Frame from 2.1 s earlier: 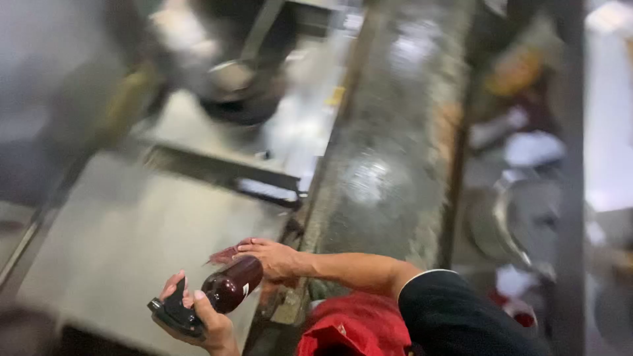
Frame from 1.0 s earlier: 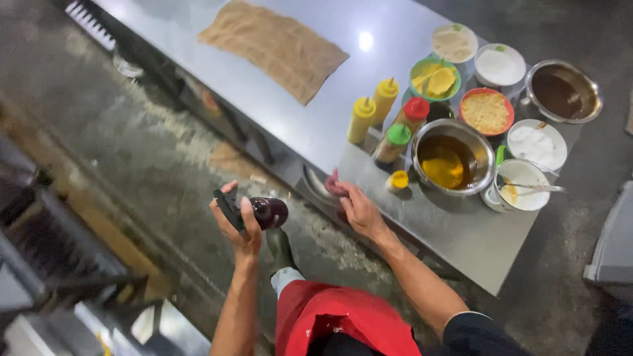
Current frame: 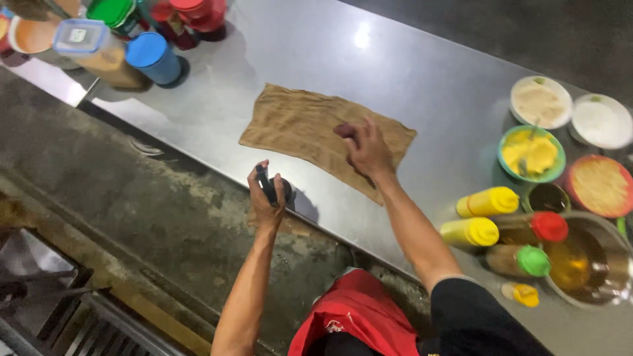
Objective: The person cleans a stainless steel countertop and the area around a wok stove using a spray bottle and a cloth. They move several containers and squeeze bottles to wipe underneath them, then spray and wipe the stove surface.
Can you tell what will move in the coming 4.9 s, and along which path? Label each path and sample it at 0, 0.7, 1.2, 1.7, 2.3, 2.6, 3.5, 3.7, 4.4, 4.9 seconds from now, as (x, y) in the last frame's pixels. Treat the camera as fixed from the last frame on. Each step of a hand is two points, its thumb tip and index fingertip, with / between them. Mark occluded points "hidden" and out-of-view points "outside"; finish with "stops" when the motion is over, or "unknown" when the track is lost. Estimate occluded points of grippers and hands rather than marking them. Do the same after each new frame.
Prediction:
dark spray bottle with black trigger: (274, 188) (217, 137) (207, 120) (209, 123) (225, 106) (228, 104) (223, 77) (227, 79) (279, 85) (352, 105)
small maroon scouring cloth: (349, 133) (362, 168) (408, 152) (293, 57) (426, 101) (377, 34) (406, 22) outside (393, 65) (416, 191)
tan towel: (324, 135) (346, 163) (374, 175) (283, 105) (403, 131) (360, 65) (389, 55) (327, 26) (371, 98) (375, 203)
left hand: (278, 176)/(265, 165) (219, 124)/(204, 119) (213, 109)/(200, 99) (216, 117)/(206, 103) (231, 101)/(222, 87) (233, 99)/(224, 85) (229, 77)/(221, 60) (235, 81)/(226, 60) (288, 86)/(286, 71) (360, 112)/(360, 97)
right hand: (344, 140)/(352, 124) (356, 184)/(357, 168) (367, 150)/(403, 144) (266, 93)/(283, 58) (401, 110)/(416, 94) (358, 49)/(375, 34) (382, 33)/(397, 20) outside (373, 86)/(381, 65) (386, 206)/(403, 189)

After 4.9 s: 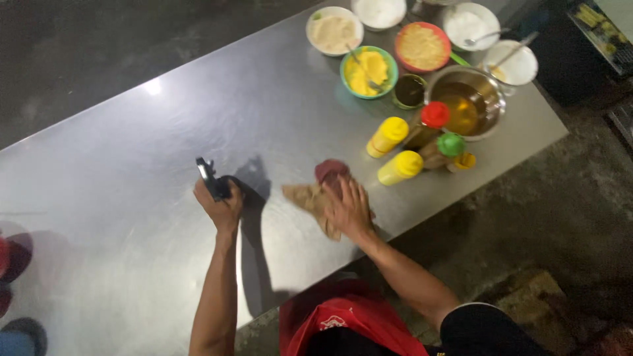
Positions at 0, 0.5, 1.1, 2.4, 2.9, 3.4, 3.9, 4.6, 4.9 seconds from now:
dark spray bottle with black trigger: (218, 184) (237, 146) (242, 151) stops
small maroon scouring cloth: (332, 174) (360, 181) (397, 206) (410, 183) (386, 163) (352, 139) (369, 116) (410, 188) (434, 192)
tan towel: (315, 205) (340, 213) (377, 232) (401, 220) (383, 200) (348, 168) (352, 149) (403, 217) (416, 217)
yellow squeeze bottle with red ring mark: (387, 136) (387, 136) (387, 136) (387, 136) (366, 140) (342, 184) (354, 172) (373, 121) (375, 119)
left hand: (230, 180)/(215, 170) (251, 143)/(235, 134) (374, 196)/(363, 177) (368, 221)/(347, 209) (387, 141)/(368, 125) (369, 184)/(341, 171) (378, 172)/(348, 155) (390, 125)/(366, 107) (392, 141)/(368, 130)
right hand: (327, 207)/(323, 184) (347, 213)/(350, 188) (391, 239)/(390, 216) (412, 215)/(405, 194) (379, 190)/(380, 172) (352, 168)/(346, 146) (356, 138)/(357, 116) (415, 220)/(406, 199) (431, 220)/(429, 202)

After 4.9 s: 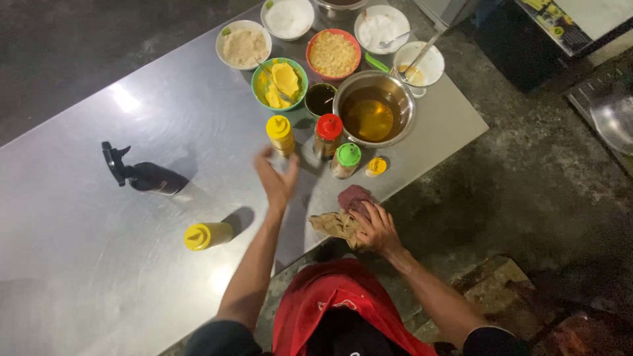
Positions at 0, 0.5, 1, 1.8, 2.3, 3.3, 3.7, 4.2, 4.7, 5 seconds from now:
small maroon scouring cloth: (355, 200) (360, 200) (360, 189) (375, 195) (438, 175) (434, 113) (448, 124) (376, 195) (353, 200) (311, 214)
tan towel: (338, 226) (346, 231) (365, 224) (381, 225) (430, 206) (434, 153) (425, 149) (382, 223) (366, 231) (321, 239)
squeeze bottle with green cap: (346, 160) (341, 164) (284, 173) (285, 166) (287, 165) (287, 165) (287, 165) (287, 165) (287, 165) (295, 166)
small shaker with yellow cap: (376, 166) (376, 166) (376, 166) (376, 166) (377, 167) (362, 201) (355, 201) (364, 170) (360, 163) (360, 163)
left hand: (297, 156)/(271, 147) (359, 176)/(334, 160) (303, 177)/(277, 166) (304, 171)/(272, 160) (389, 173)/(371, 159) (373, 201)/(359, 188) (367, 202)/(351, 191) (375, 173)/(360, 160) (311, 183)/(275, 184) (313, 167)/(287, 155)
right hand: (354, 228)/(350, 211) (351, 234)/(350, 211) (365, 216)/(356, 200) (380, 224)/(370, 207) (445, 204)/(441, 186) (435, 136)/(432, 115) (432, 146)/(440, 127) (382, 222)/(376, 208) (363, 228)/(349, 212) (308, 236)/(301, 219)

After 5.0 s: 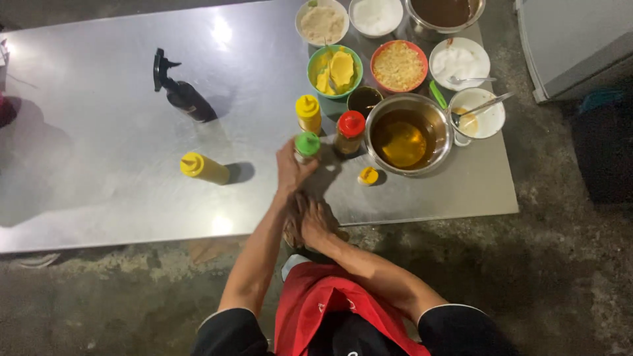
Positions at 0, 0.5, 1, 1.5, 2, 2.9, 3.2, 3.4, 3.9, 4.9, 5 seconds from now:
dark spray bottle with black trigger: (184, 96) (184, 96) (184, 96) (184, 96) (184, 96) (184, 96) (184, 96) (184, 96) (184, 96) outside outside
small maroon scouring cloth: (305, 201) (278, 159) (283, 153) (274, 148) (282, 142) (258, 175) (251, 189) (273, 182) (261, 160) (25, 68) outside
tan towel: (302, 227) (293, 219) (302, 216) (287, 214) (281, 191) (265, 216) (250, 222) (251, 215) (241, 196) (51, 103) outside
yellow squeeze bottle: (204, 168) (204, 168) (204, 168) (204, 168) (204, 168) (214, 168) (263, 145) (297, 144) (308, 150) stops
yellow squeeze bottle with red ring mark: (309, 114) (309, 114) (309, 114) (331, 105) (349, 131) stops
squeeze bottle with green cap: (307, 148) (335, 161) (335, 161) (335, 161) (335, 161) (335, 161) (335, 161) (335, 161) (335, 161) hidden hidden
left hand: (323, 158)/(305, 136) (313, 129)/(294, 103) (312, 137)/(300, 111) (334, 127)/(329, 105) (309, 150)/(293, 114) (222, 171)/(205, 152) (261, 157)/(256, 126) (292, 158)/(292, 128) (214, 129)/(184, 114) outside outside
right hand: (291, 218)/(294, 201) (286, 184)/(294, 172) (290, 180)/(296, 164) (271, 165)/(278, 154) (278, 153)/(278, 137) (257, 205)/(250, 187) (242, 209)/(240, 188) (255, 194)/(266, 177) (242, 187)/(249, 164) (27, 99)/(15, 75) outside

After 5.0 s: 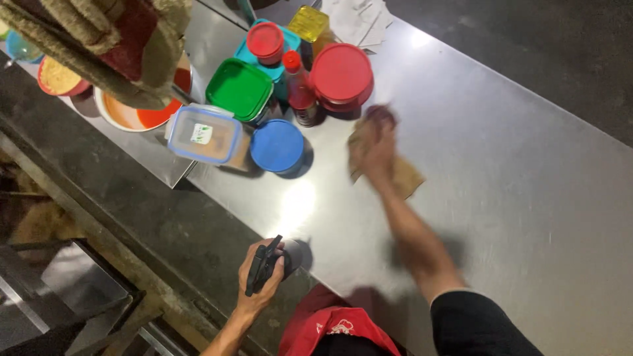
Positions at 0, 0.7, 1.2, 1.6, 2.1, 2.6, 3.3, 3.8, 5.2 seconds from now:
dark spray bottle with black trigger: (273, 261) (236, 314) (365, 233) (439, 230) (426, 230) stops
small maroon scouring cloth: (380, 120) (227, 182) (371, 266) (421, 291) (361, 175) (361, 199) (281, 136) (287, 151) (317, 148)
tan towel: (384, 163) (270, 207) (411, 297) (439, 346) (361, 217) (364, 244) (314, 173) (321, 184) (378, 241)
round blue lidded container: (278, 147) (278, 147) (278, 147) (278, 147) (288, 138) (296, 141) (275, 223) (271, 236) (214, 243)
left hand: (283, 262)/(279, 244) (241, 313)/(229, 296) (383, 234)/(372, 222) (452, 245)/(443, 215) (307, 156)/(287, 118) (311, 166)/(296, 129) (283, 249)/(273, 201) (272, 264)/(264, 219) (220, 273)/(199, 225)
right hand: (364, 132)/(368, 116) (235, 213)/(224, 189) (380, 309)/(367, 283) (403, 325)/(408, 301) (344, 202)/(348, 179) (349, 228)/(352, 205) (281, 164)/(277, 146) (284, 181)/(285, 158) (321, 160)/(318, 138)

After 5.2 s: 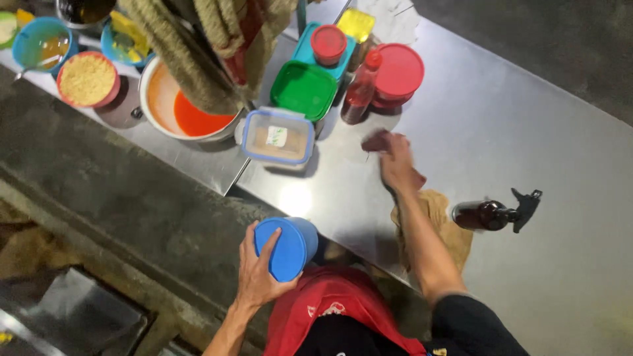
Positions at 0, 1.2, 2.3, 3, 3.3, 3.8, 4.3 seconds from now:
small maroon scouring cloth: (381, 144) (371, 210) (354, 194) (332, 156) (331, 152) (285, 145) (260, 160)
round blue lidded container: (285, 247) (349, 182) (385, 135) stops
clear rectangular container with blue-rimmed lid: (278, 138) (278, 138) (280, 138) (284, 147) (283, 155) (255, 204) (210, 230)
left hand: (298, 275)/(278, 230) (361, 214)/(345, 156) (311, 168)/(263, 130) (275, 180)/(258, 126) (279, 185)/(252, 144) (258, 238)/(223, 206) (222, 259)/(169, 242)
right hand: (385, 156)/(382, 135) (338, 233)/(339, 225) (349, 218)/(353, 194) (310, 182)/(321, 166) (313, 173)/(319, 155) (271, 162)/(280, 145) (258, 177)/(252, 166)

